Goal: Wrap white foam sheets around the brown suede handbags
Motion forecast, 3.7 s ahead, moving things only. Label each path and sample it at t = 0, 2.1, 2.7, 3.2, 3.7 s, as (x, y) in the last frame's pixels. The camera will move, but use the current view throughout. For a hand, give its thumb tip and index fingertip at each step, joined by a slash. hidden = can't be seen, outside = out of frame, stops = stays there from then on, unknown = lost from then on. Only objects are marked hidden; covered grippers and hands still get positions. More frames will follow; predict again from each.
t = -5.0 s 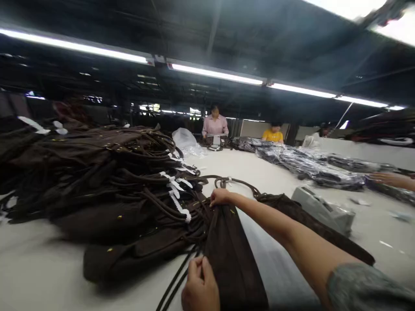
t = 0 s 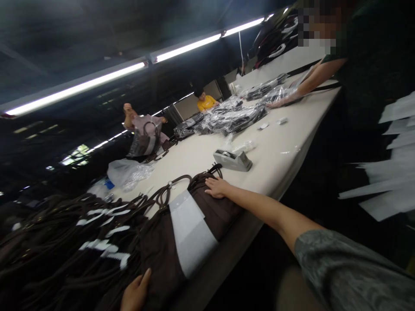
brown suede handbag with white foam band: (189, 233) (189, 169) (190, 168) (187, 163) (182, 155)
left hand: (155, 265)/(147, 277) (161, 184)/(163, 184) (161, 185)/(163, 186) (154, 186)/(157, 187) (160, 193)/(158, 193)
right hand: (204, 191)/(203, 183) (202, 154)/(203, 148) (188, 178)/(184, 170) (181, 172)/(178, 171) (181, 177)/(181, 173)

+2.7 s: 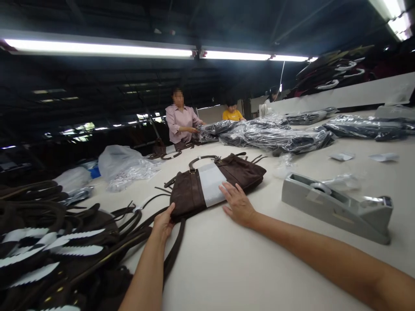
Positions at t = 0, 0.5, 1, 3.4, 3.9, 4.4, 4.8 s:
brown suede handbag with white foam band: (213, 184) (209, 176) (202, 163) stops
left hand: (172, 203)/(174, 205) (160, 201)/(163, 203) (168, 219)/(163, 218) unknown
right hand: (224, 207)/(219, 190) (208, 189)/(201, 185) (207, 199)/(206, 191) unknown

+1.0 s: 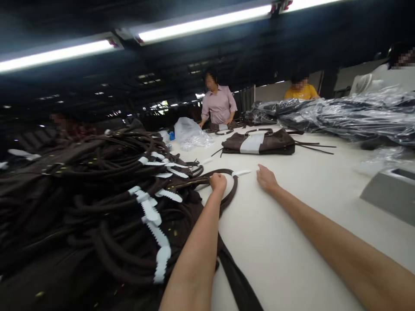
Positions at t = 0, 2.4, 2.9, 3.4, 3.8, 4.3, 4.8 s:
brown suede handbag: (113, 203) hidden outside hidden hidden hidden hidden

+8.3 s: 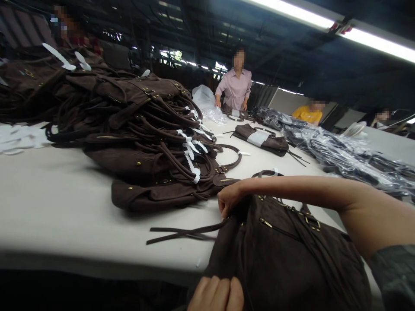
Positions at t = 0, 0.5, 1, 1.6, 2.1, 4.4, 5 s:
brown suede handbag: (285, 263) (290, 273) (285, 268) (287, 273) (282, 266) (255, 257) (259, 261)
right hand: (225, 223)/(228, 219) (228, 249)/(226, 237) (228, 221)/(230, 218) (229, 214)/(226, 216) (236, 238)/(221, 228) (233, 201)/(238, 200) (237, 197)/(242, 199)

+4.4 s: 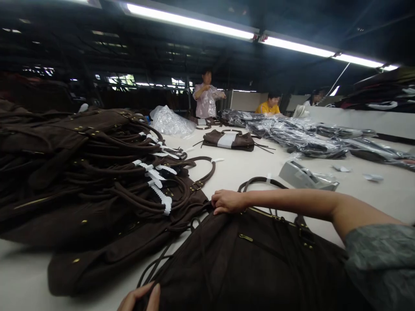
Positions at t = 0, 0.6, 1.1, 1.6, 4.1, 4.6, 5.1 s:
brown suede handbag: (250, 270) (254, 273) (238, 253) (240, 249) (280, 208) (280, 213) (270, 212)
right hand: (214, 216)/(220, 213) (216, 211)/(222, 210) (192, 185)/(201, 180) (190, 196)/(198, 192) (317, 222)/(314, 219) (309, 223)/(304, 225) (296, 202)/(293, 211)

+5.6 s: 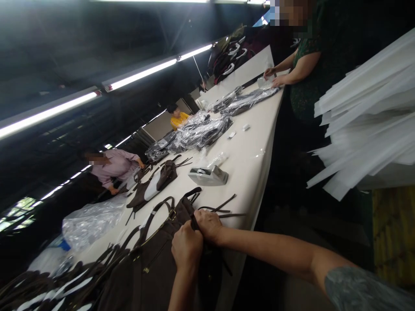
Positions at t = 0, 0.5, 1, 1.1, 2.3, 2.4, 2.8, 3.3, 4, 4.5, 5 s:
left hand: (195, 231)/(193, 221) (182, 231)/(179, 224) (182, 238)/(179, 229) (182, 238)/(179, 229) (189, 232)/(183, 226) (192, 232)/(184, 227) (177, 239)/(178, 228) (193, 232)/(197, 225) (202, 235)/(187, 229) (200, 240)/(191, 225) (187, 232)/(182, 221)
right hand: (199, 221)/(195, 219) (183, 219)/(179, 221) (182, 214)/(182, 215) (182, 214)/(182, 214) (185, 202)/(187, 200) (184, 200)/(185, 199) (188, 204)/(183, 205) (184, 218)/(179, 221) (180, 210)/(182, 211) (225, 240)/(215, 252) (211, 254)/(212, 247)

